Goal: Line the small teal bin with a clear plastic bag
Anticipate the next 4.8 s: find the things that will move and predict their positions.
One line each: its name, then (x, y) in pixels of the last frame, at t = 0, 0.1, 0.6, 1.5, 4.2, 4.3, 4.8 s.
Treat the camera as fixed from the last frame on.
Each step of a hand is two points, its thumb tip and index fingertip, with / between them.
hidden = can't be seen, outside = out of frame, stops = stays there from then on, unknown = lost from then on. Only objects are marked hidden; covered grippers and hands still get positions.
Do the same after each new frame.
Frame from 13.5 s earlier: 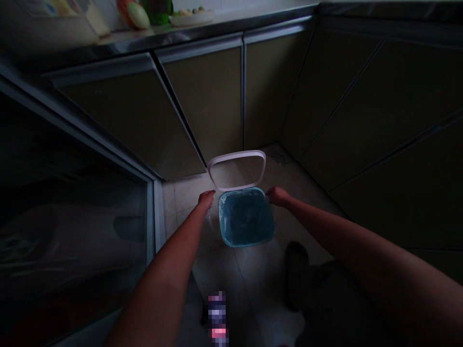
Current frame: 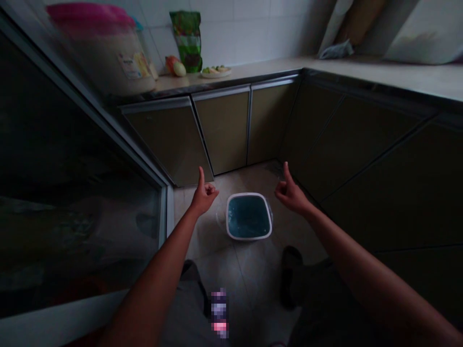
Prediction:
clear plastic bag: (249, 216) (249, 216) (249, 216) (249, 216) (249, 225) (250, 229) (275, 273)
white hinged bin rim: (249, 216) (249, 216) (250, 213) (247, 197) (248, 178) stops
left hand: (221, 186)/(200, 162) (222, 186)/(201, 162) (236, 214)/(237, 207) (242, 250)/(247, 233) (214, 202)/(213, 208) (213, 200)/(212, 206) (178, 242)/(189, 219)

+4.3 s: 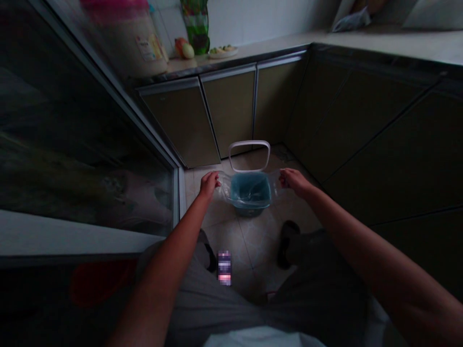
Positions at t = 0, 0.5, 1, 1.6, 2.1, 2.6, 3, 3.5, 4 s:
clear plastic bag: (249, 192) (258, 190) (254, 218) (253, 231) (252, 226) (253, 221) (248, 224) stops
left hand: (218, 171)/(217, 177) (193, 179)/(199, 167) (196, 178)/(206, 171) (228, 198)/(228, 199) (228, 193)/(226, 197) (232, 195)/(229, 199) (231, 193)/(224, 184) (232, 197)/(234, 193) (233, 197)/(235, 194)
right hand: (277, 170)/(282, 175) (309, 160)/(316, 172) (309, 194)/(318, 202) (285, 212)/(290, 213) unknown

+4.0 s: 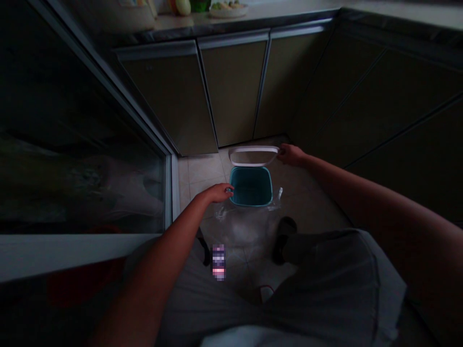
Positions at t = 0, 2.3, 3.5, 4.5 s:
white hinged bin rim: (254, 156) (265, 191) (250, 185) (253, 147)
right hand: (277, 157)/(276, 153) (439, 153)/(361, 179) (262, 201)/(261, 201) (268, 144)/(269, 134)

